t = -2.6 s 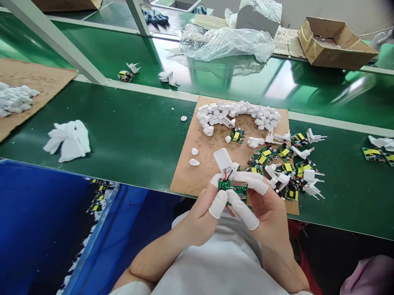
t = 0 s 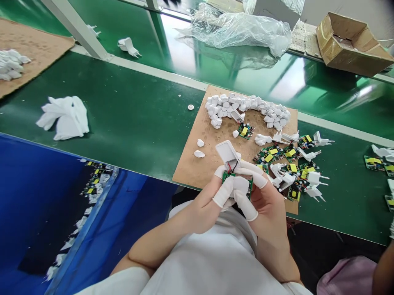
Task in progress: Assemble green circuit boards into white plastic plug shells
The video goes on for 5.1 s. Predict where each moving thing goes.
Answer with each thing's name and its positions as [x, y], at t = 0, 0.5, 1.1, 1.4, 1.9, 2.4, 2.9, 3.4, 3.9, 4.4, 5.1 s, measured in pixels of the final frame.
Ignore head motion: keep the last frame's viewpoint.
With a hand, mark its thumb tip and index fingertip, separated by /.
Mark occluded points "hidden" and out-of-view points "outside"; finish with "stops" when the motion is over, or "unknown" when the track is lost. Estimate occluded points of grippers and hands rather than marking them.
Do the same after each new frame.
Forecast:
green circuit board with white plug: [236, 181] [241, 186] [242, 187] [240, 188] [237, 186] [232, 185] [239, 190] stops
white putty lump: [239, 185] [243, 193] [243, 193] [237, 193] [242, 194] [238, 195] [238, 195] [241, 192] [241, 193] [243, 193] [243, 197]
left hand: [235, 178]/[244, 165] [241, 187]/[256, 177] unknown
right hand: [233, 192]/[236, 170] [247, 193]/[239, 179] [242, 186]/[239, 184] [235, 188]/[234, 183] [247, 185]/[232, 179] [237, 195]/[227, 180] [240, 192]/[232, 180] [241, 193]/[234, 176] [241, 204]/[237, 177] [241, 200]/[237, 179] [243, 197]/[236, 183]

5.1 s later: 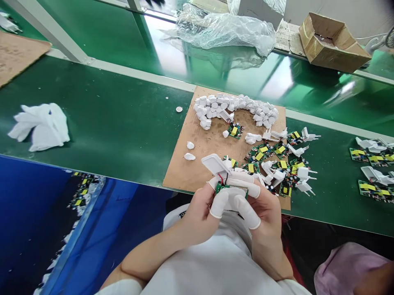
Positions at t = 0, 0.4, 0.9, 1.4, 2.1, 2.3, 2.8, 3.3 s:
green circuit board with white plug: [230, 191] [230, 187] [223, 183] [199, 188] [186, 187] [193, 183] [209, 186] [218, 187]
white putty lump: [232, 197] [230, 191] [224, 191] hidden hidden hidden hidden hidden
white putty lump: [190, 157] [190, 157] [190, 157] [190, 157] [194, 153] [215, 164] [236, 191] [225, 201]
left hand: [228, 189]/[241, 185] [227, 198]/[240, 183] [217, 181]/[233, 177] [190, 187]/[202, 169] [167, 184]/[185, 162] [175, 176]/[189, 159] [200, 195]/[203, 164] [210, 190]/[210, 167]
right hand: [232, 198]/[225, 184] [232, 204]/[227, 179] [223, 185]/[218, 180] [206, 208]/[197, 185] [211, 164]/[200, 162] [217, 163]/[211, 158] [240, 195]/[239, 192] [224, 203]/[221, 198]

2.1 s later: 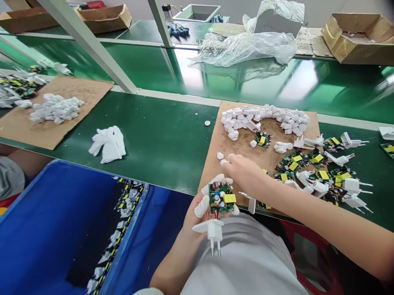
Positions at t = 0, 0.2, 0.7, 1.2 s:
green circuit board with white plug: [222, 197] [228, 194] [246, 198] [256, 199]
white putty lump: [223, 164] [252, 176] [287, 205] [274, 215]
left hand: [207, 194]/[217, 172] [214, 187]/[221, 170] [241, 206]/[236, 175] [248, 202]/[242, 178]
right hand: [240, 174]/[229, 172] [253, 174]/[247, 170] [287, 209]/[285, 206] [266, 217]/[268, 211]

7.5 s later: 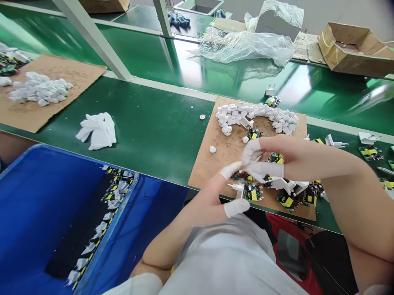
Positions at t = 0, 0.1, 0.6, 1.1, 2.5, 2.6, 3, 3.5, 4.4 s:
green circuit board with white plug: hidden [237, 189] [200, 177] [242, 178] [257, 191] [257, 189] stops
white putty lump: [213, 149] [213, 149] [213, 146] [241, 185] [263, 194] [260, 192] [261, 194] [261, 191] [257, 190]
left hand: [247, 197]/[243, 165] [241, 188]/[242, 172] [201, 169]/[202, 166] [239, 169]/[243, 171] [257, 184]/[258, 179] [259, 183]/[257, 179] [259, 184]/[260, 180] [260, 191]/[256, 171] [257, 185]/[257, 171]

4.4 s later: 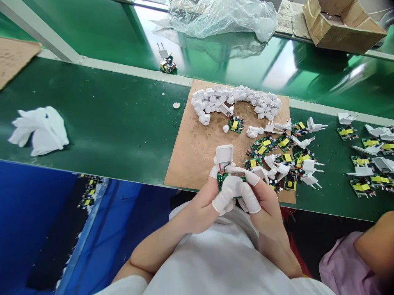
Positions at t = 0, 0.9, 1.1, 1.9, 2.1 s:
green circuit board with white plug: [231, 182] [231, 182] [230, 181] [232, 191] [230, 186]
white putty lump: [233, 185] [232, 187] [234, 188] [228, 196] [233, 190]
left hand: [232, 180]/[237, 162] [226, 177]/[236, 164] [230, 181]/[238, 165] [239, 212]/[241, 170] [223, 185]/[237, 164]
right hand: [237, 184]/[223, 168] [231, 184]/[224, 172] [235, 178]/[225, 174] [229, 184]/[227, 185] [225, 191]/[222, 178]

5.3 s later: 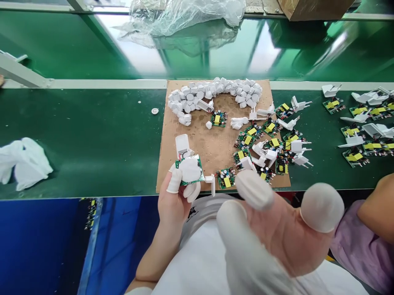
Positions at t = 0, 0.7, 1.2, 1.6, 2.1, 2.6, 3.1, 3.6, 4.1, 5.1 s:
green circuit board with white plug: hidden hidden [191, 171] [203, 178] [204, 180] [203, 178] [210, 174] [193, 175] [187, 173] [204, 181]
white putty lump: hidden hidden [192, 171] [205, 180] [204, 182] [206, 184] [209, 180] hidden hidden hidden
small white putty lump: [209, 125] [209, 125] [209, 125] [209, 125] [209, 125] [209, 125] [209, 125] [208, 124] [197, 179] hidden
right hand: [333, 204]/[233, 231] [298, 197]/[225, 265] unknown

